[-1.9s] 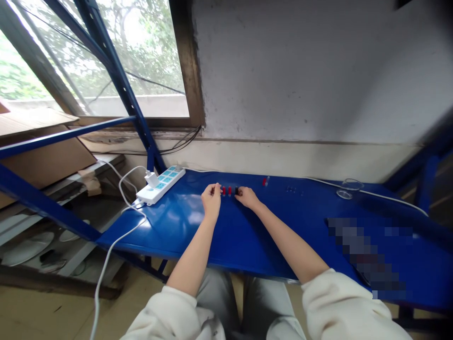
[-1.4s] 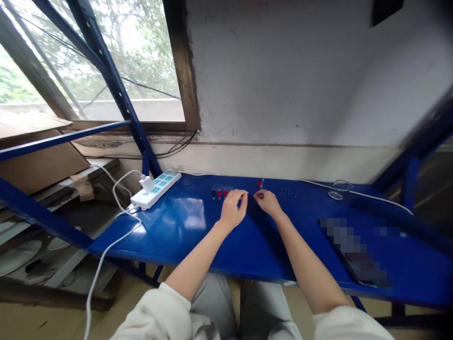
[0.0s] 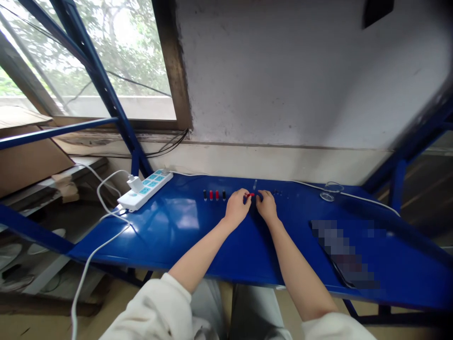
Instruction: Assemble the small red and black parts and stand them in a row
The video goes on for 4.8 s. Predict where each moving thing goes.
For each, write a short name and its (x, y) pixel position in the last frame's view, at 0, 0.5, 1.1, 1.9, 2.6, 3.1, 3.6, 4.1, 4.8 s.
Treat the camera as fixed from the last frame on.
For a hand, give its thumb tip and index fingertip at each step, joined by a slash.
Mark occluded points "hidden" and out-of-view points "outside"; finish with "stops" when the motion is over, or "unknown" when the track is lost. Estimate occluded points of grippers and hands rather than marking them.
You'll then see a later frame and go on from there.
small red connector housing: (251, 195) (243, 202) (238, 195) (241, 198) (235, 193) (231, 195) stops
left hand: (249, 197)/(250, 196) (241, 204)/(241, 203) (235, 198)/(233, 197) (239, 200)/(237, 197) (219, 194)/(220, 190) (221, 195)/(222, 192) (238, 207)/(239, 212) (242, 211)/(244, 215) (241, 211)/(243, 215)
right hand: (259, 197)/(257, 190) (249, 193)/(251, 188) (260, 188)/(259, 190) (249, 194)/(248, 196) (234, 200)/(236, 200) (231, 201)/(233, 201) (244, 206)/(247, 209) stops

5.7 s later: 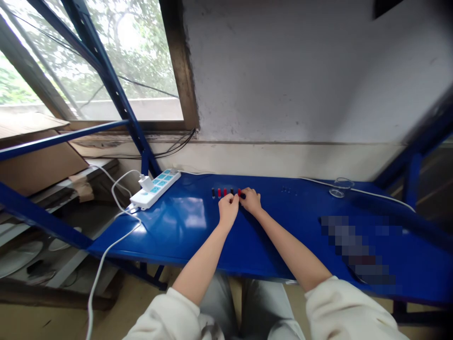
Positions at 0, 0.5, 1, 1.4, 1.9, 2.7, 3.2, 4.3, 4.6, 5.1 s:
small red connector housing: (239, 193) (247, 195) (250, 197) (251, 198) (250, 198) (246, 198) (246, 199) (258, 184) stops
clear plastic sleeve: hidden hidden hidden hidden hidden (243, 191) (248, 191) hidden hidden (262, 183)
left hand: (237, 195)/(232, 206) (243, 195)/(244, 193) (246, 196)/(246, 193) (246, 196)/(246, 195) (244, 195)/(245, 201) (244, 194)/(244, 196) (245, 196)/(246, 195) (245, 205)/(248, 204) (245, 205)/(248, 203) (235, 199)/(230, 183)
right hand: (239, 196)/(239, 196) (253, 195)/(246, 188) (257, 191)/(255, 203) (257, 192)/(256, 203) (257, 193)/(255, 203) (249, 196)/(249, 198) (248, 198)/(247, 199) (257, 187)/(258, 187) (261, 189)/(259, 187) (264, 193)/(264, 192)

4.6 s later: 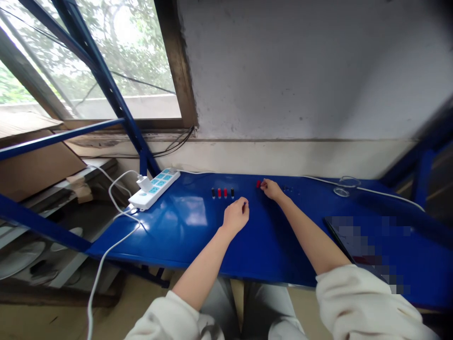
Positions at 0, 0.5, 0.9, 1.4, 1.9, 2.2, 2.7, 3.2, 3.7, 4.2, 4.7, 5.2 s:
small black connector housing: (232, 193) (233, 193) (234, 193) (247, 198) (248, 197) (247, 198) (242, 196) (240, 197) (243, 200) (243, 201) (247, 200) (258, 189)
left hand: (246, 206)/(249, 204) (235, 199)/(231, 183) (235, 195)/(235, 187) (245, 197)/(246, 193) (244, 196)/(246, 197) (240, 194)/(243, 205) (235, 191)/(237, 200) (237, 192)/(239, 194) (242, 194)/(244, 197) (242, 195)/(245, 200) (239, 197)/(242, 197) (244, 202)/(247, 200)
right hand: (262, 188)/(261, 186) (266, 193)/(265, 192) (252, 197)/(249, 199) (255, 193)/(254, 204) (255, 193)/(255, 205) (253, 194)/(253, 206) (250, 198)/(249, 199) (252, 199)/(250, 198) (247, 201)/(246, 201) (246, 202)/(246, 202) (250, 201)/(252, 203) (259, 192)/(260, 193)

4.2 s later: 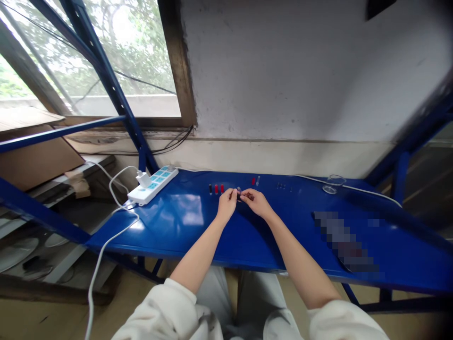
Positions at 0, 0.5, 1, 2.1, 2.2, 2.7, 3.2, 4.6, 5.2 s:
small black connector housing: (239, 195) (242, 195) (253, 186) stops
small red connector housing: (222, 189) (222, 189) (222, 189) (222, 189) (222, 189) (232, 190) (242, 192) (238, 191) (251, 186)
clear plastic sleeve: (239, 190) hidden hidden (260, 181) stops
left hand: (237, 190)/(240, 195) (235, 192)/(238, 192) (239, 197)/(242, 195) (241, 198)/(244, 196) (238, 198)/(242, 192) (226, 194)/(222, 183) (239, 191)/(239, 190) (240, 191)/(239, 191) (252, 189)/(251, 190)
right hand: (241, 197)/(241, 197) (245, 197)/(247, 198) (254, 189)/(255, 190) (254, 188)/(258, 191) (254, 188)/(258, 190) (256, 190)/(260, 191) (251, 186)/(249, 199) (260, 195)/(260, 194) (259, 192)/(259, 192)

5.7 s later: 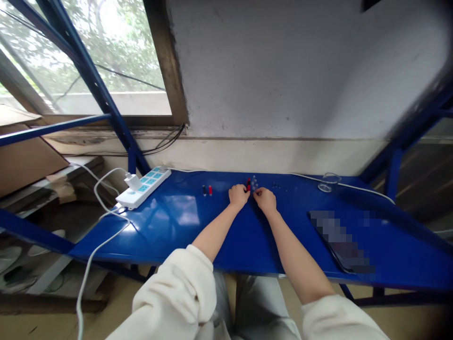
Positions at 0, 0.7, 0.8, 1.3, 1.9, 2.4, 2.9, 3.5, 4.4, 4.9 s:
small red connector housing: (210, 190) (220, 190) (221, 190) (229, 190) (239, 192) (237, 194) (232, 189) (236, 192) (248, 192) (248, 194)
left hand: (249, 191)/(248, 191) (218, 193)/(212, 181) (217, 192)/(211, 182) (225, 188)/(226, 188) (235, 192)/(236, 190) (232, 190)/(233, 196) (232, 189)/(233, 187) (240, 195)/(239, 193) (250, 196)/(248, 197) (227, 187)/(227, 181)
right hand: (255, 193)/(255, 193) (239, 197)/(243, 204) (238, 199)/(242, 205) (240, 192)/(240, 200) (245, 188)/(243, 198) (242, 190)/(241, 198) (237, 193)/(239, 194) (250, 199)/(251, 201) (255, 198)/(257, 198) (253, 199)/(257, 203)

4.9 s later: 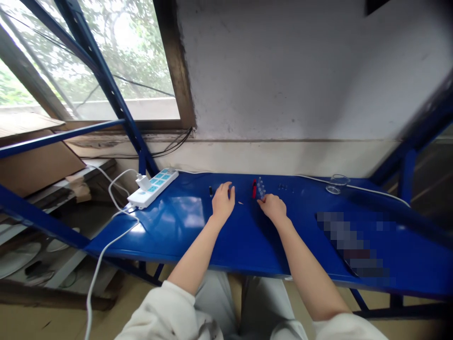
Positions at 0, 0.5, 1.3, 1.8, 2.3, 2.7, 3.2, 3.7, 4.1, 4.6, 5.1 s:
small black connector housing: (210, 191) (221, 192) (239, 193) (240, 193) (241, 195) (241, 196) (239, 196) (239, 196) (237, 195) (237, 195) (242, 194)
left hand: (233, 188)/(233, 182) (213, 190)/(210, 179) (237, 193)/(240, 191) (237, 191)/(239, 191) (237, 194)/(238, 192) (238, 194)/(238, 194) (236, 193)/(236, 201) (235, 191)/(236, 201) (233, 190)/(234, 200) (232, 190)/(234, 198) (247, 194)/(245, 195)
right hand: (259, 201)/(263, 205) (241, 204)/(249, 212) (246, 193)/(247, 203) (247, 195)/(245, 199) (248, 196)/(245, 197) (248, 196)/(245, 198) (246, 197)/(245, 200) (247, 197)/(245, 197) (245, 197)/(243, 195) (244, 200)/(242, 197) (261, 205)/(261, 204)

